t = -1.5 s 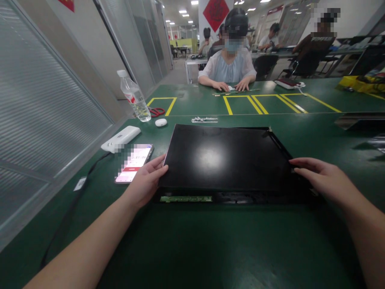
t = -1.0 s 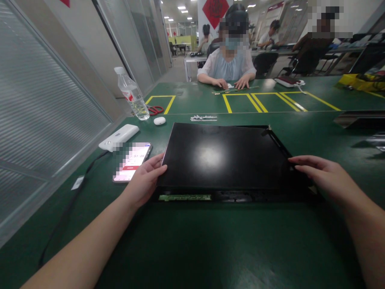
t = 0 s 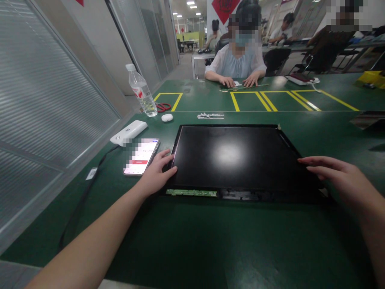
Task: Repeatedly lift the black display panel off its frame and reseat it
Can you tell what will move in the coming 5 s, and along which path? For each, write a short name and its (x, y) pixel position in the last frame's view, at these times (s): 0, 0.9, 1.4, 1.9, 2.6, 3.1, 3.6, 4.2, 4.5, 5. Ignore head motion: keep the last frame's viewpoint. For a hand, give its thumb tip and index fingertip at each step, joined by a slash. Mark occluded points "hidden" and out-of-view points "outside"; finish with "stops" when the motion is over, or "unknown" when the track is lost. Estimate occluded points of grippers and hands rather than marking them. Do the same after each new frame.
left hand: (177, 167)/(177, 157) (178, 168)/(179, 158) (178, 168)/(179, 158) (185, 184)/(190, 172) (182, 184)/(189, 174) (182, 183)/(189, 178) (183, 176)/(184, 163) (171, 167)/(173, 160) (171, 166)/(175, 162) (169, 157)/(174, 151)
right hand: (306, 168)/(302, 162) (306, 168)/(302, 162) (305, 167)/(302, 163) (300, 166)/(294, 157) (291, 172)/(282, 163) (292, 172)/(283, 163) (300, 164)/(295, 156) (306, 167)/(302, 162) stops

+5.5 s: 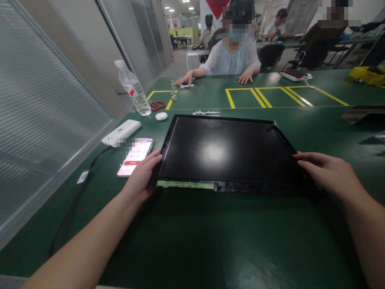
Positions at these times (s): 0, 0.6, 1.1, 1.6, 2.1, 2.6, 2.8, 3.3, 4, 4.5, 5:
black display panel: (227, 149) (227, 149) (227, 148) (227, 148) (226, 148) (225, 149) (225, 149) (226, 146) (226, 144) (227, 142) (227, 138)
left hand: (163, 158)/(161, 147) (163, 157)/(167, 147) (169, 159)/(170, 147) (171, 163)/(169, 147) (169, 164)/(170, 150) (161, 161)/(169, 150) (167, 160)/(171, 152) (168, 159)/(170, 149) (167, 165)/(172, 143) (166, 164)/(172, 141) (165, 166)/(170, 140)
right hand: (298, 162)/(294, 158) (298, 162)/(295, 159) (298, 162)/(294, 159) (299, 162)/(295, 159) (298, 162)/(295, 158) (298, 162)/(296, 159) (298, 162)/(296, 159) (298, 162)/(295, 159) (297, 161)/(296, 155) (297, 158)/(299, 149) unknown

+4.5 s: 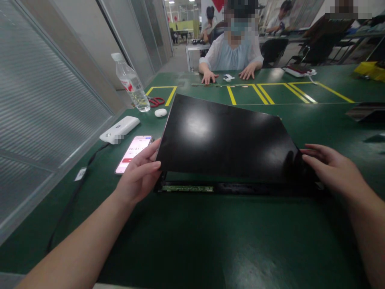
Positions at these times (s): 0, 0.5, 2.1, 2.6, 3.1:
black display panel: (227, 139) (229, 135) hidden hidden (357, 135)
left hand: (164, 162)/(170, 138) (163, 164)/(168, 136) (184, 184)/(187, 156) (188, 195)/(192, 165) (189, 195)/(190, 164)

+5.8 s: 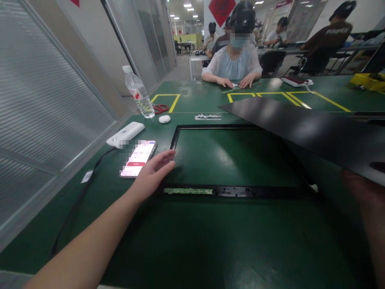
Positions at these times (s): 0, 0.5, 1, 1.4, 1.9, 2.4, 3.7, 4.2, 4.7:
black display panel: hidden (260, 154) (234, 154) (216, 145) (214, 143) (216, 147) (226, 152) stops
left hand: (175, 161)/(176, 150) (147, 145)/(168, 146) (146, 154)/(159, 141) (139, 151)/(150, 136) (141, 154)/(150, 134) (150, 158)/(158, 138) (169, 164)/(172, 149) (171, 165)/(175, 151) (175, 164)/(174, 152)

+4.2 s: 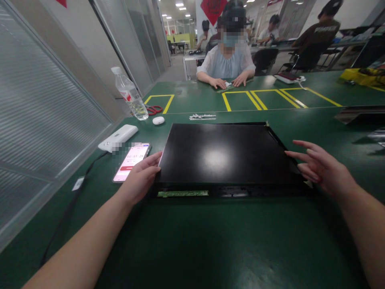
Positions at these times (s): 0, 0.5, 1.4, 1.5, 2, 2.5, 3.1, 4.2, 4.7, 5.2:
left hand: (164, 168)/(169, 153) (169, 167)/(168, 154) (168, 169)/(168, 153) (168, 169)/(168, 153) (168, 169)/(168, 153) (168, 168)/(169, 152) (168, 168)/(168, 152) (169, 172)/(170, 159) stops

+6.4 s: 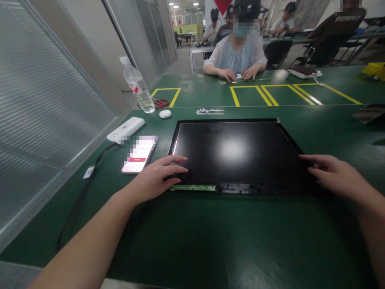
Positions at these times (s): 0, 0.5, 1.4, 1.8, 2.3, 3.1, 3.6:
left hand: (177, 177)/(187, 173) (178, 177)/(187, 173) (178, 170)/(176, 157) (170, 164)/(173, 157) (170, 165)/(174, 157) (170, 164)/(169, 155) (169, 163)/(175, 159)

